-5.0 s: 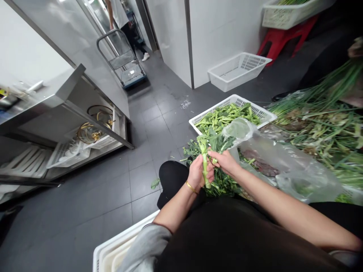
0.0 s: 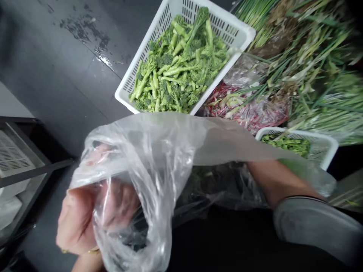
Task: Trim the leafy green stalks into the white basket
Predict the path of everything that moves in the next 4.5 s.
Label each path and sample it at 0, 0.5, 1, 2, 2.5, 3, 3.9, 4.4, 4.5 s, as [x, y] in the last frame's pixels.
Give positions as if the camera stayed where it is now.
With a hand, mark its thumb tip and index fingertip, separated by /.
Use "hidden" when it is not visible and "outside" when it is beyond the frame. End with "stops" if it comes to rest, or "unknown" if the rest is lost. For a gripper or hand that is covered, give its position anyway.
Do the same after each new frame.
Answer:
clear plastic bag: [170, 162] outside hidden hidden hidden hidden hidden hidden hidden
bunch of leafy broccolini: hidden hidden [253, 176] [171, 228] outside outside outside hidden hidden
left hand: [71, 190]/[110, 173] [76, 252]/[113, 204] unknown

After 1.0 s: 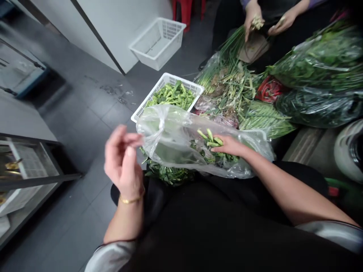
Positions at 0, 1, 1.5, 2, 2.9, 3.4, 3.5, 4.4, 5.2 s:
bunch of leafy broccolini: [212, 141] [168, 143] [131, 145] [139, 147] [153, 151] [157, 152] [147, 153] [145, 160] [156, 157]
right hand: [212, 151]/[211, 142] [206, 177]/[190, 178] [202, 158]/[203, 156] [210, 145]/[208, 145] [188, 182]/[185, 176] [173, 162]/[180, 164] [175, 178]/[180, 177] [198, 165]/[197, 158] [175, 171]/[185, 175]

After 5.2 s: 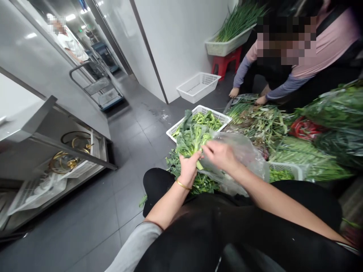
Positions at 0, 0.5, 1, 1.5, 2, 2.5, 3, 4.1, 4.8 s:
bunch of leafy broccolini: [192, 142] [190, 145] [192, 147] [191, 144] [181, 147] [185, 153] [185, 148] stops
left hand: [201, 150]/[198, 150] [200, 151]/[197, 153] [202, 154]/[201, 154] [201, 154]/[197, 153] [187, 152]/[193, 155] [193, 152]/[193, 155] [193, 153]/[195, 156] [192, 153]/[190, 156] unknown
right hand: [203, 152]/[209, 160] [202, 151]/[207, 160] [203, 147]/[206, 152] [209, 160]/[211, 156] [199, 123]/[203, 129] [199, 159]/[201, 160] [196, 149]/[199, 155] [198, 154]/[197, 153] [193, 159]/[198, 163]

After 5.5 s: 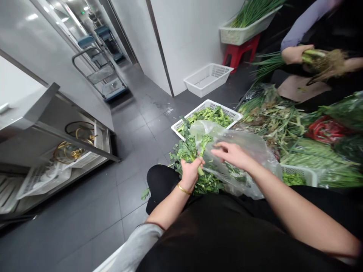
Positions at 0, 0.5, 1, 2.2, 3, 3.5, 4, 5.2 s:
bunch of leafy broccolini: [193, 149] [193, 148] [191, 149] [186, 147] [195, 147] [191, 148] [188, 150] [182, 151]
right hand: [209, 157]/[213, 156] [205, 146]/[212, 151] [200, 152]/[209, 155] [302, 148]/[313, 155] [213, 119]/[219, 127] [200, 158]/[206, 164] [208, 155]/[212, 159] [197, 156]/[205, 164]

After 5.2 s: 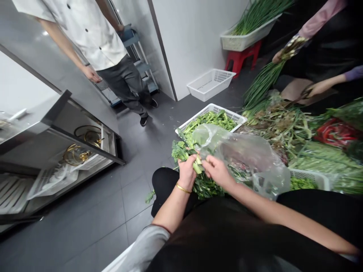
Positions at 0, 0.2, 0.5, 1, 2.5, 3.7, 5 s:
bunch of leafy broccolini: [187, 151] [193, 152] [190, 152] [199, 151] [206, 99] [207, 147] [211, 154]
left hand: [199, 155]/[196, 154] [203, 160]/[201, 158] [197, 157]/[196, 157] [211, 158]/[208, 155] [217, 105]/[213, 101] [209, 152]/[206, 151] [216, 157]/[217, 161]
right hand: [202, 157]/[210, 165] [205, 154]/[210, 159] [204, 169]/[210, 174] [207, 147]/[213, 152] [240, 170]/[237, 169] [212, 150]/[213, 150] [230, 152]/[228, 151]

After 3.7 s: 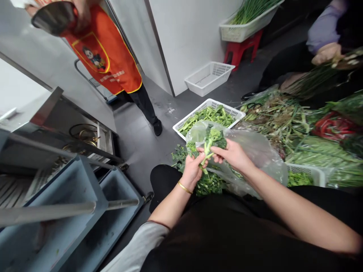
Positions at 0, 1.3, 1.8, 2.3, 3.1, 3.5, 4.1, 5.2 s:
bunch of leafy broccolini: [203, 147] [208, 154] [204, 151] [203, 155] [203, 108] [218, 145] [208, 146] [203, 145]
left hand: [205, 152]/[203, 151] [212, 157]/[213, 161] [212, 155]/[209, 154] [204, 151]/[211, 155] [216, 105]/[217, 106] [215, 150]/[216, 156] [210, 157]/[207, 159] [203, 148]/[199, 154]
right hand: [209, 150]/[209, 150] [226, 152]/[224, 150] [213, 158]/[222, 164] [216, 161]/[218, 162] [226, 150]/[226, 138] [212, 145]/[219, 150] [208, 147]/[218, 155] [201, 182]/[207, 182]

